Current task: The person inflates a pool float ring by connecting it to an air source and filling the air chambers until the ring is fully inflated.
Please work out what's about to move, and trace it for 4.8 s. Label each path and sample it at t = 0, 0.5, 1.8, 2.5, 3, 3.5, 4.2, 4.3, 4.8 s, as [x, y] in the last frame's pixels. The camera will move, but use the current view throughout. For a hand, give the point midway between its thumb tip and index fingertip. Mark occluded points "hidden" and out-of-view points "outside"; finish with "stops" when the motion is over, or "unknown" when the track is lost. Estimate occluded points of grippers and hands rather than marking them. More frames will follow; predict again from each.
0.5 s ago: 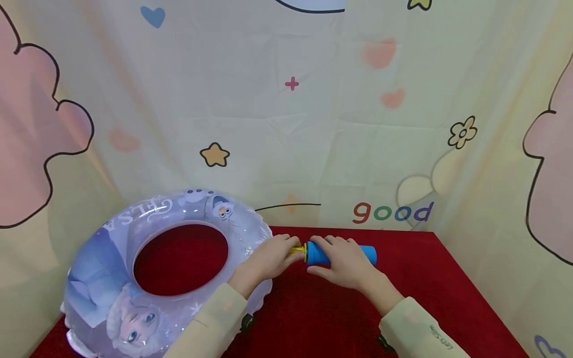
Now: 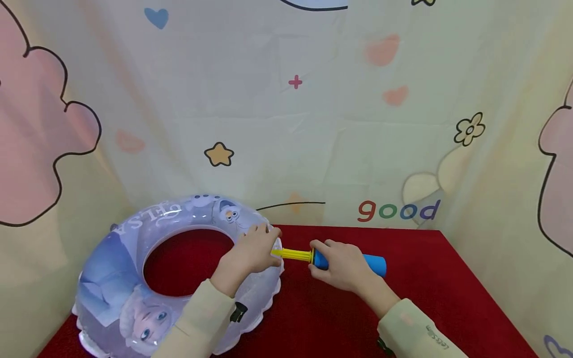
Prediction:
blue and yellow hand pump: [330, 260] [330, 258] [374, 277] [372, 287] stops
left hand: [283, 246] [271, 249] [270, 248] [269, 248] [268, 248] [268, 249] stops
right hand: [311, 252] [311, 251] [354, 255] [289, 252] [275, 245] [273, 248] [269, 246] stops

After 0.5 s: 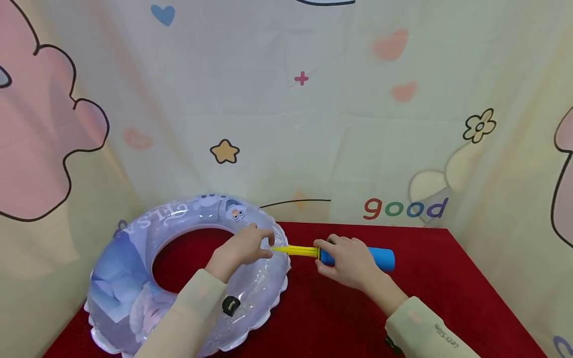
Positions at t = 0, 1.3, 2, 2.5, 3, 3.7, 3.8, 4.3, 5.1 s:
blue and yellow hand pump: [336, 256] [380, 276] [378, 285] stops
right hand: [317, 249] [360, 253] [294, 250] [281, 242] [278, 245] [274, 243] stops

